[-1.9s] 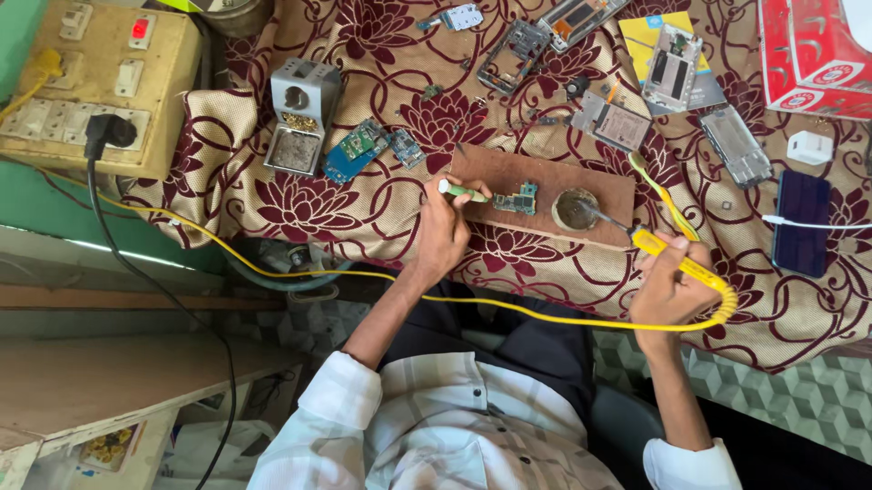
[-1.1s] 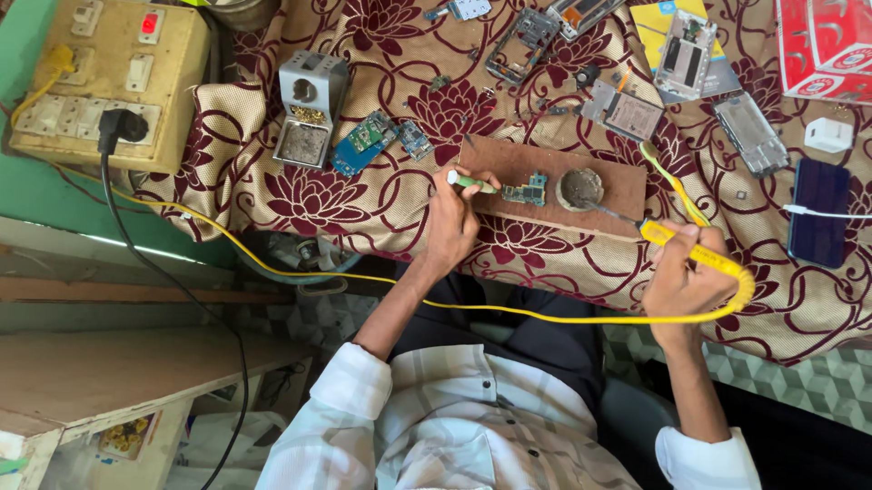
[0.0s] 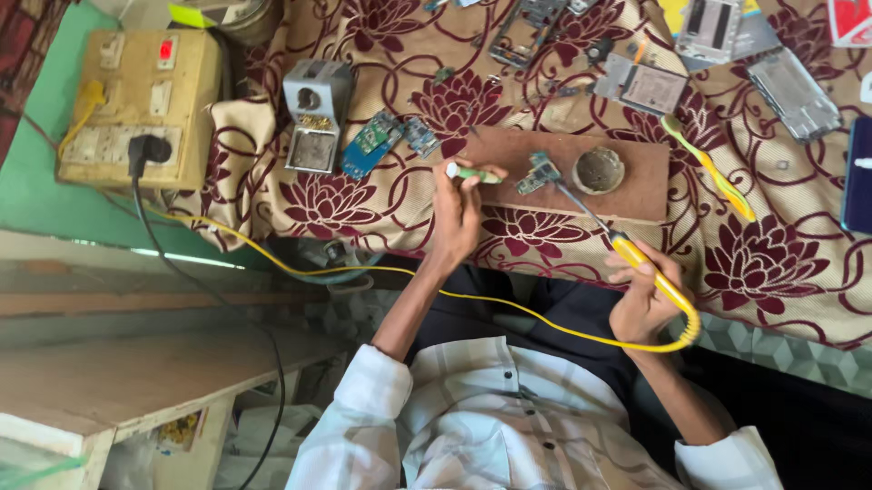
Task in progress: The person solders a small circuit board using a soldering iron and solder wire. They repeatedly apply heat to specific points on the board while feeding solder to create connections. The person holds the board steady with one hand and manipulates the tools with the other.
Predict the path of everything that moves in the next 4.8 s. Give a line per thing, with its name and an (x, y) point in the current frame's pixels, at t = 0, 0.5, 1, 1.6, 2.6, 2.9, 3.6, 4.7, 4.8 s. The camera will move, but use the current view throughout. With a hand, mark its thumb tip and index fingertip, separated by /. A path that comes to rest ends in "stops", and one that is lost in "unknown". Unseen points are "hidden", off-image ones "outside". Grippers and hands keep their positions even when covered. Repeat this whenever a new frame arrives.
yellow soldering iron: (628, 250) (626, 252) (623, 256) (622, 244) (621, 254) (617, 245) (612, 261) (635, 280) (619, 286)
green precision screwdriver with white cap: (471, 173) (499, 139) (477, 163) (481, 170) (478, 166) (480, 165) (480, 172) stops
left hand: (469, 175)/(472, 163) (480, 161)/(491, 132) (464, 171)/(477, 155) (467, 178)/(480, 161) (463, 184)/(474, 160) (463, 178)/(478, 158) (469, 173)/(474, 165) stops
right hand: (644, 264)/(638, 242) (642, 267)/(635, 245) (635, 266)/(630, 246) (636, 252)/(631, 233) (623, 269)/(629, 244) (623, 259)/(626, 236) (615, 266)/(617, 246) (622, 298)/(638, 269) (609, 306)/(627, 275)

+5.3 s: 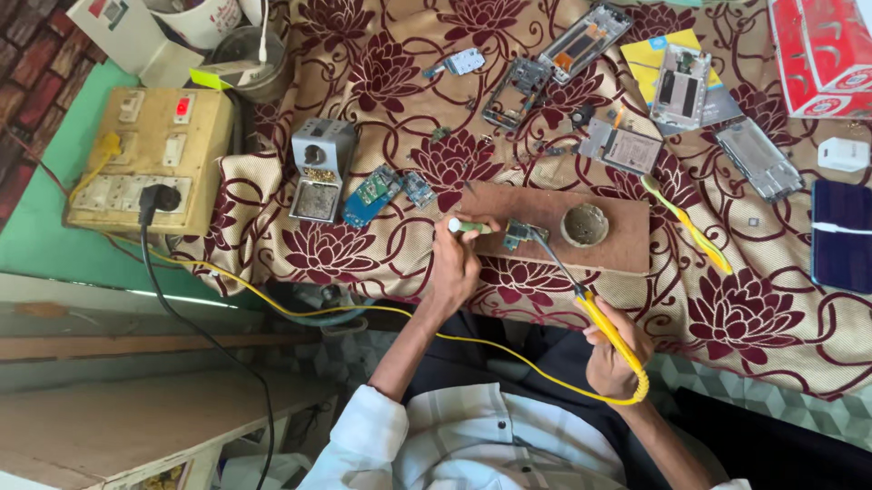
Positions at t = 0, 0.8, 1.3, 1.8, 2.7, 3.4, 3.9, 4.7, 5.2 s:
yellow soldering iron: (594, 312) (601, 306) (605, 300) (605, 295) (613, 248) (690, 285) (683, 271) (597, 319) (605, 306)
green precision screwdriver with white cap: (473, 227) (475, 232) (473, 229) (468, 233) (476, 227) (473, 224) (468, 227) (460, 212) (473, 245)
left hand: (463, 235)/(467, 216) (462, 240)/(468, 224) (462, 238)/(468, 222) (463, 236)/(465, 226) (466, 238)/(470, 222) (466, 239)/(464, 219) (462, 224)/(467, 221) (451, 214)/(448, 203) (469, 251)/(468, 245)
right hand: (604, 323)/(604, 303) (609, 320)/(608, 295) (618, 311)/(613, 292) (619, 300)/(611, 287) (635, 234)/(640, 268) (731, 300)/(706, 285) (719, 268)/(697, 280) (603, 334)/(605, 310) (615, 318)/(615, 298)

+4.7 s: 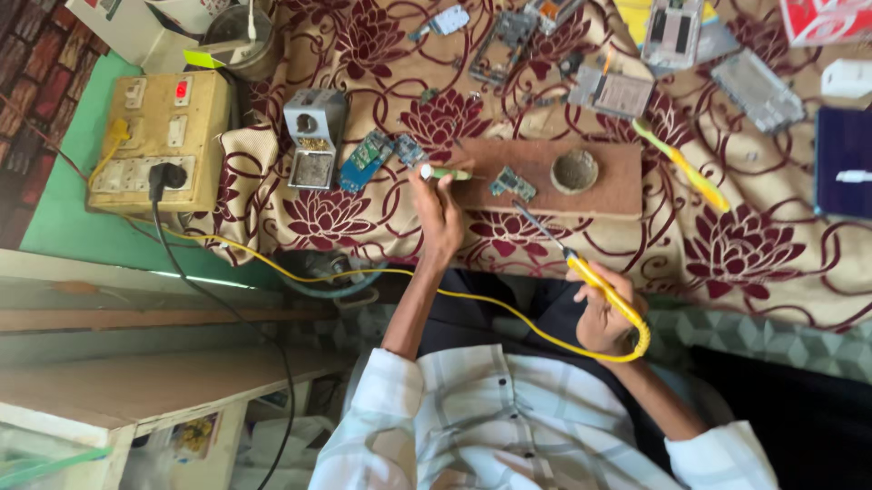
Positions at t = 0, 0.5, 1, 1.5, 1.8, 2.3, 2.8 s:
yellow soldering iron: (585, 271) (593, 257) (595, 250) (591, 264) (601, 254) (599, 257) (601, 246)
green precision screwdriver with white cap: (448, 173) (460, 204) (469, 181) (471, 188) (466, 191) (470, 203) (464, 203)
left hand: (439, 175)/(436, 164) (457, 210)/(456, 203) (459, 192)/(467, 178) (460, 197)/(467, 181) (461, 193)/(462, 185) (465, 204)/(466, 194) (462, 204)/(461, 196)
right hand: (590, 284)/(594, 261) (603, 268)/(603, 249) (601, 266)/(603, 245) (598, 273)/(601, 259) (609, 270)/(614, 249) (606, 275)/(612, 251) (619, 256)/(611, 239)

